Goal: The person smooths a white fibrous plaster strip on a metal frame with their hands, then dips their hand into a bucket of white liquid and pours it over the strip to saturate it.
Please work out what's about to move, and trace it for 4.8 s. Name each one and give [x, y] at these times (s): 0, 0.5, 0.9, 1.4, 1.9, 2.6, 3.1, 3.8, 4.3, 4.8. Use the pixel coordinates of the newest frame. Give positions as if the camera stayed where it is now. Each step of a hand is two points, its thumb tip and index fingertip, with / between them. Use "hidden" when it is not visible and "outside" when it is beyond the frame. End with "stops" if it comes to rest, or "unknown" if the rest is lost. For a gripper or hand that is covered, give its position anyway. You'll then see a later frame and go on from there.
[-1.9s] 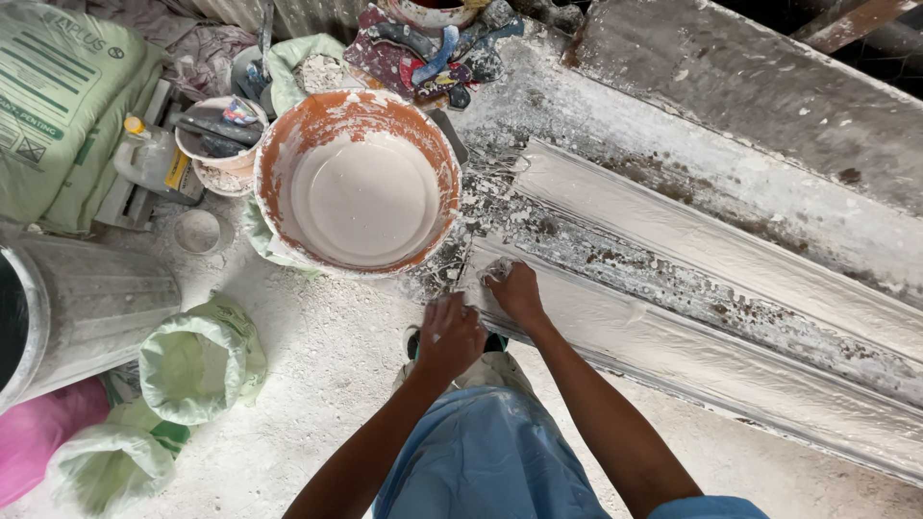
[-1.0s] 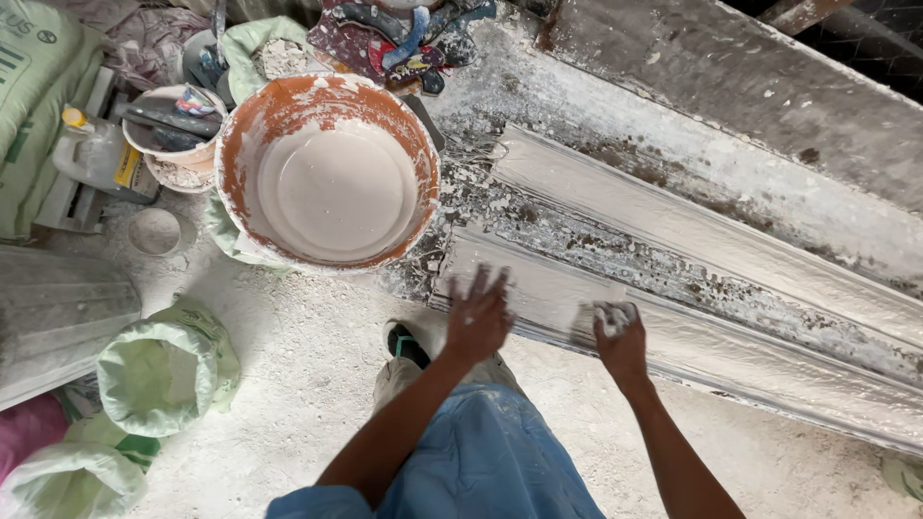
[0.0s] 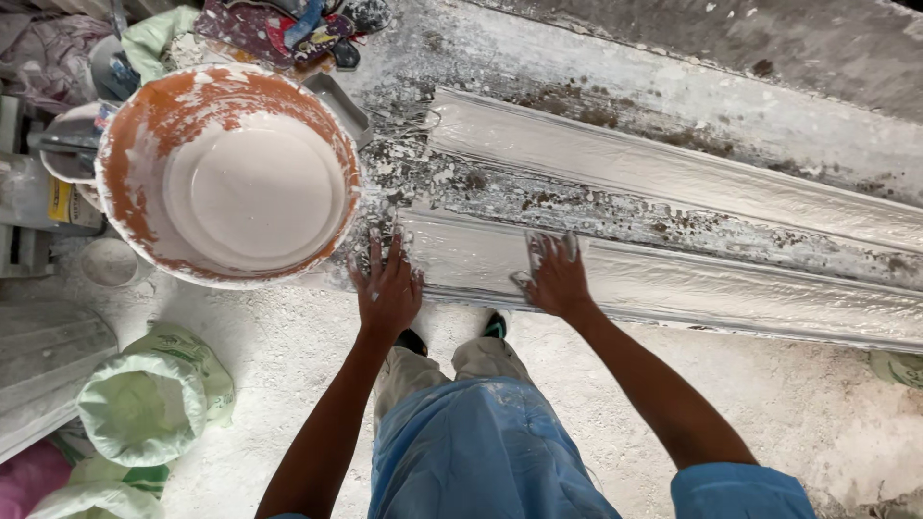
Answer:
left hand: [415, 274]/[404, 264] [402, 261]/[386, 244] [431, 286]/[410, 262] [449, 345]/[418, 328] [399, 324]/[374, 311] [404, 262]/[389, 259] [428, 263]/[405, 244] [417, 128]/[391, 120] [408, 117]/[405, 120] [394, 135]/[390, 138]
right hand: [512, 276]/[534, 239] [611, 295]/[614, 257] [614, 301]/[598, 265] [485, 279]/[475, 254] [385, 263]/[396, 244] [425, 157]/[405, 170] [490, 157]/[479, 152] [450, 121]/[451, 110] [426, 152]/[429, 138] [409, 146]/[415, 132]

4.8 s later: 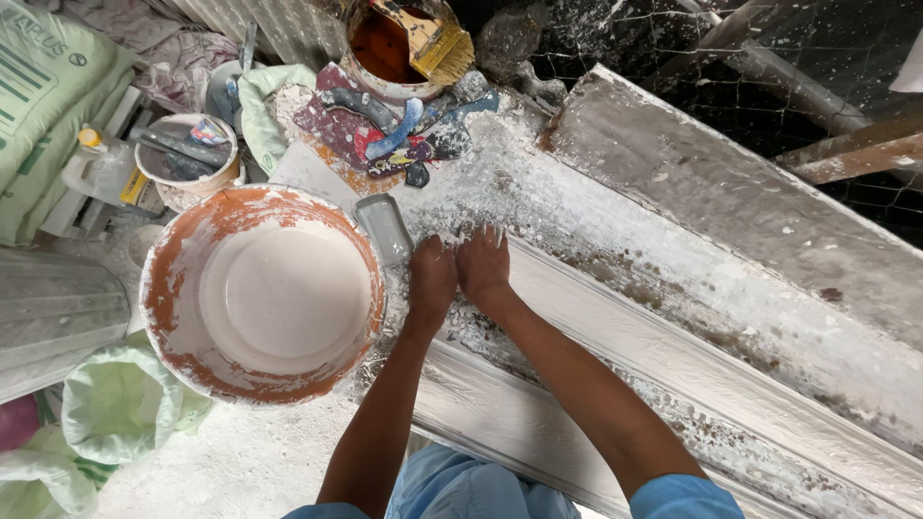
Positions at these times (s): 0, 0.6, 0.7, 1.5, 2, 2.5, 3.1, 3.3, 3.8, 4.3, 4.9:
left hand: [447, 248]/[443, 250] [449, 253]/[444, 243] [450, 253]/[445, 246] [462, 297]/[471, 287] [488, 285]/[483, 267] [542, 316]/[541, 289] [487, 282]/[477, 259] [488, 278]/[478, 257] [619, 366]/[621, 345] [587, 324]/[590, 297] [480, 281]/[475, 268]
right hand: [458, 257]/[468, 243] [517, 248]/[536, 241] [519, 249]/[535, 240] [499, 263]/[513, 260] [535, 292]/[536, 281] [622, 348]/[636, 344] [625, 349]/[635, 346] [635, 360]/[642, 351] [651, 353]/[662, 340] [720, 361]/[724, 354] [508, 228]/[507, 216]

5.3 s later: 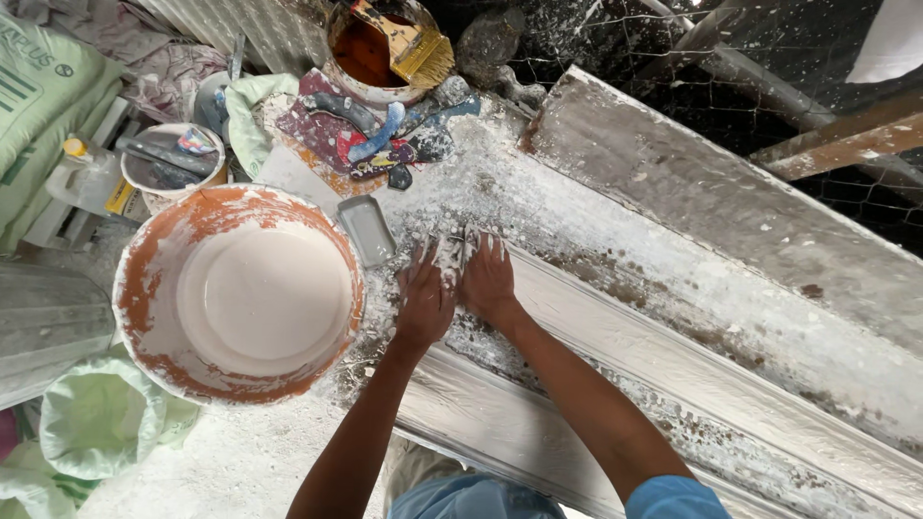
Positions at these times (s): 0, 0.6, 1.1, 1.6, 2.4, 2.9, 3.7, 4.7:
left hand: [443, 285]/[442, 278] [470, 277]/[458, 261] [490, 364]/[479, 338] [460, 447]/[450, 427] [467, 279]/[460, 264] [535, 331]/[533, 308] [408, 386]/[398, 372] [272, 357]/[284, 345]
right hand: [457, 276]/[477, 255] [621, 361]/[643, 344] [551, 321]/[540, 284] [442, 252]/[432, 241] [584, 310]/[584, 286] [615, 307]/[613, 313] [427, 318]/[419, 303] [369, 283]/[375, 248]

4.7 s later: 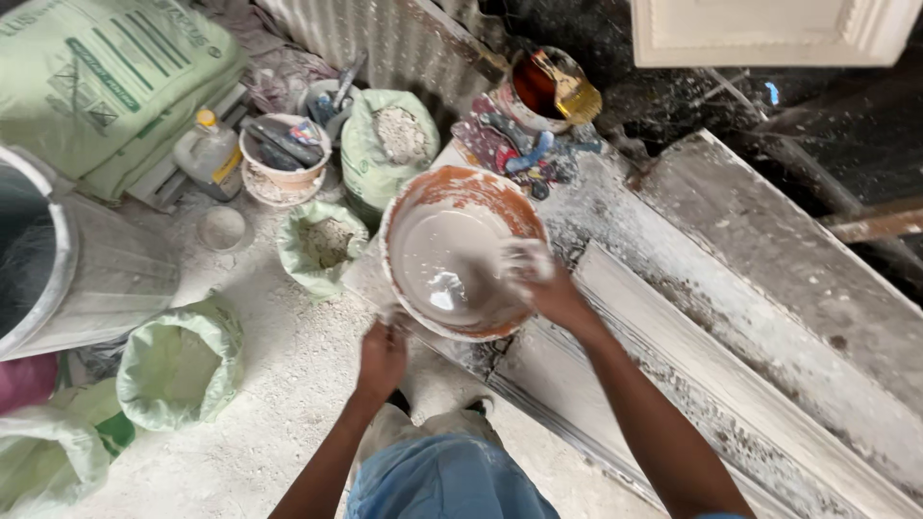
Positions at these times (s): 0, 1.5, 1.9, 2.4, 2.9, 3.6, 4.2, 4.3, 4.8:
left hand: [402, 326]/[409, 319] [410, 224]/[391, 215] [410, 232]/[389, 221] [407, 229]/[394, 220] [405, 225]/[382, 212] stops
right hand: [512, 273]/[514, 247] [437, 304]/[449, 306] [454, 247]/[469, 253] [445, 290]/[455, 296] [445, 273]/[453, 278] [444, 287]/[440, 283] [441, 311]/[439, 299] [447, 306]/[444, 295] [476, 253]/[477, 247]

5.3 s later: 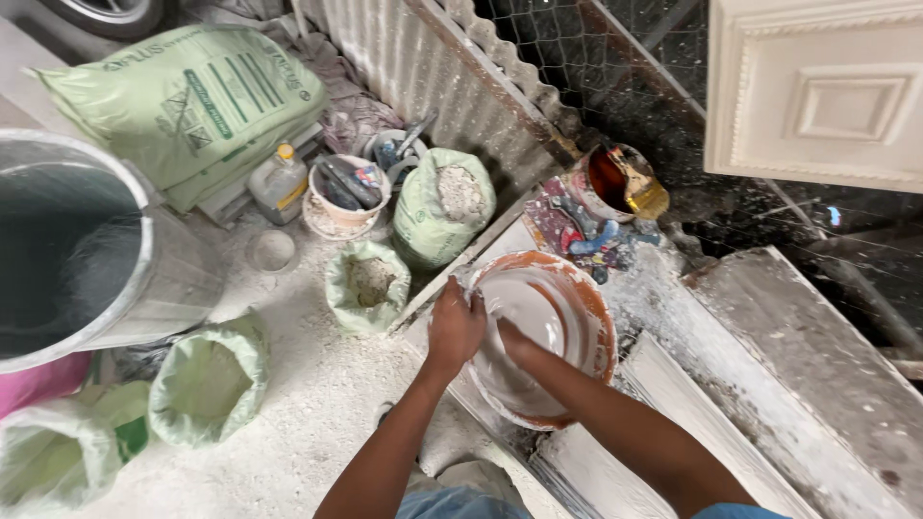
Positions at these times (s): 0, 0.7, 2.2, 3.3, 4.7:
orange plastic basin: [538, 340] [537, 341] [534, 342] [515, 331] [638, 323]
left hand: [476, 296]/[451, 276] [475, 296]/[450, 280] [474, 298]/[453, 285] [456, 293]/[438, 279] [594, 281]/[578, 260]
right hand: [469, 350]/[468, 339] [483, 355]/[482, 345] [487, 365]/[486, 356] [607, 350]/[608, 346] [691, 354]/[677, 364]

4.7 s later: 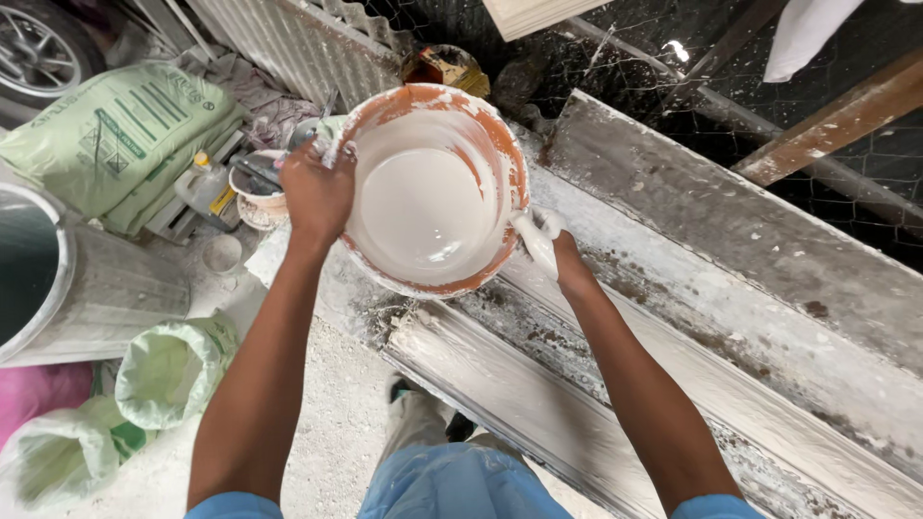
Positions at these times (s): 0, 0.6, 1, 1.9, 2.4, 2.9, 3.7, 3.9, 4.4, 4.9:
orange plastic basin: [430, 190] [415, 248] [370, 268] [364, 263] [370, 265] [375, 266] [405, 278] [421, 287] [474, 315] [569, 373]
left hand: [344, 151]/[327, 137] [341, 217]/[336, 215] [298, 254]/[289, 256] [296, 257]/[291, 259] [305, 262]/[300, 271] [312, 261]/[308, 265] [352, 277]/[346, 280] [369, 284]/[362, 292] [431, 319]/[425, 324] [544, 389]/[540, 397]
right hand: [512, 215]/[510, 230] [489, 269]/[486, 278] [438, 276]/[438, 281] [425, 271]/[427, 281] [429, 273]/[428, 280] [430, 272]/[434, 283] [459, 284]/[458, 294] [475, 294]/[474, 303] [518, 323]/[513, 330] [601, 373]/[593, 378]

